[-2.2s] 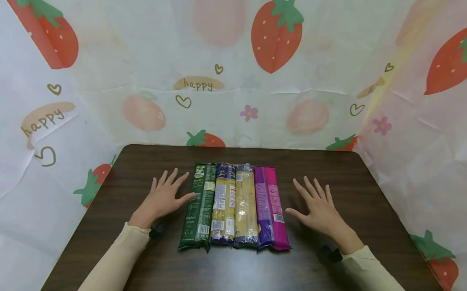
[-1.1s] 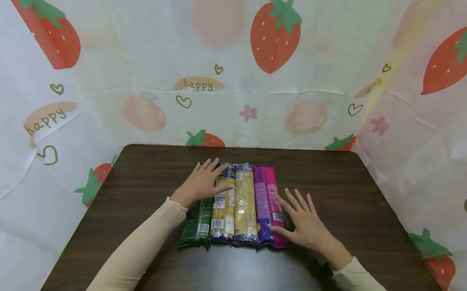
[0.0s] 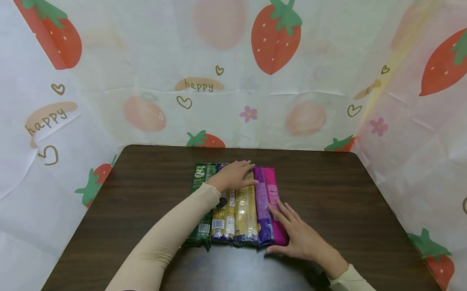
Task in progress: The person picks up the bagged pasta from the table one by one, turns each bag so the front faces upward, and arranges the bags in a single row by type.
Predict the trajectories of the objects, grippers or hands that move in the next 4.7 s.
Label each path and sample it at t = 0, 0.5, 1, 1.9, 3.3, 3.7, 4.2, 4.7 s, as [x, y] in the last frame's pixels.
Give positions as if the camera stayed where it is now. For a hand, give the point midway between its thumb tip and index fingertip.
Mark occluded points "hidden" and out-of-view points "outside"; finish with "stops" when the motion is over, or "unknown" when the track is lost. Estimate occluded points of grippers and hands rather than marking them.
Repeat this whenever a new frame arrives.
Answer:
purple and pink pasta bag: [269, 205] [269, 205] [269, 204] [270, 204] [271, 196] [270, 194] [274, 193] [274, 190]
left hand: [253, 172] [257, 172] [257, 174] [257, 174] [252, 165] [250, 161] [251, 159] [247, 156]
right hand: [262, 220] [261, 224] [260, 222] [264, 220] [273, 208] [274, 206] [280, 200] [282, 196]

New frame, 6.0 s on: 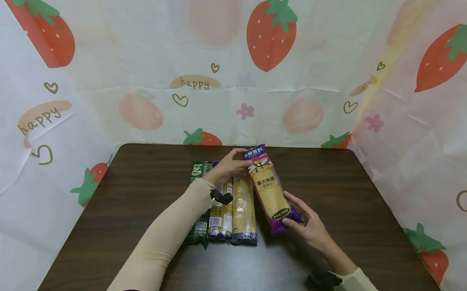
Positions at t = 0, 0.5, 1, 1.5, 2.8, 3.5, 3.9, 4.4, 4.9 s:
purple and pink pasta bag: [269, 188] [273, 189] [277, 188] [281, 188] stops
left hand: [246, 155] [254, 157] [259, 157] [263, 158] [256, 165] [240, 169] stops
right hand: [278, 201] [278, 203] [283, 202] [286, 200] [286, 199] [255, 207] [241, 217] [239, 220] [236, 219]

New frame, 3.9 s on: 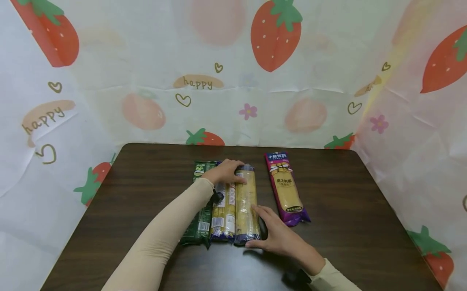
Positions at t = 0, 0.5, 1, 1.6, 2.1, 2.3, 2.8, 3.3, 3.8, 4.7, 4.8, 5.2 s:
clear La Sicilia spaghetti bag: [246, 204] [246, 204] [246, 205] [249, 204] [251, 203] [251, 200] [253, 196] [257, 189] [259, 187] [253, 188] stops
left hand: [242, 170] [243, 171] [243, 171] [242, 171] [240, 172] [239, 170] [239, 165] [239, 161] [237, 158] [236, 156] [236, 156] [242, 157]
right hand: [244, 217] [242, 221] [239, 220] [244, 220] [250, 217] [251, 215] [254, 208] [261, 199] [265, 195] [261, 203] stops

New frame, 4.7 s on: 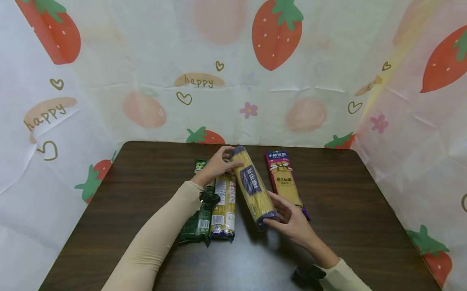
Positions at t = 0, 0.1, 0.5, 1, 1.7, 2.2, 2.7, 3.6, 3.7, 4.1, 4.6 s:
left hand: [236, 154] [237, 155] [242, 155] [248, 156] [251, 156] [252, 156] [251, 156] [239, 158] [236, 158] [228, 161] [225, 165]
right hand: [261, 201] [261, 202] [260, 205] [262, 203] [263, 201] [261, 201] [260, 201] [257, 201] [255, 202] [239, 205] [222, 214]

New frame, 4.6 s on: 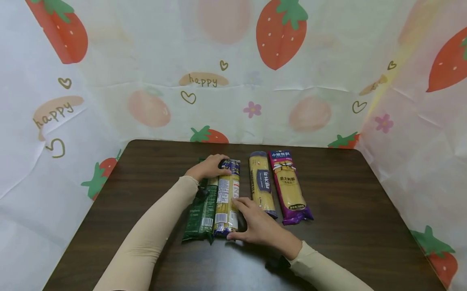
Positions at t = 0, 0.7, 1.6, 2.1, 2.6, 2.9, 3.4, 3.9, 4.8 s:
yellow spaghetti bag with blue and gold ends: [228, 198] [228, 198] [229, 198] [232, 198] [237, 194] [239, 193] [240, 188] stops
left hand: [228, 164] [228, 165] [228, 166] [228, 164] [228, 159] [226, 161] [225, 158] [226, 156] [224, 153]
right hand: [226, 212] [221, 212] [224, 211] [229, 209] [238, 206] [241, 203] [242, 199] stops

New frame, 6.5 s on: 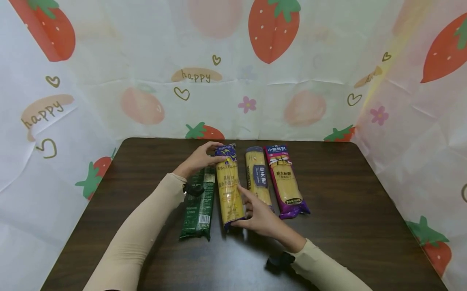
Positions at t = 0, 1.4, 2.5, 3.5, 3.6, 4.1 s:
left hand: [222, 151] [226, 152] [225, 152] [206, 159] stops
right hand: [232, 199] [229, 193] [229, 195] [212, 201] [208, 205] [200, 213]

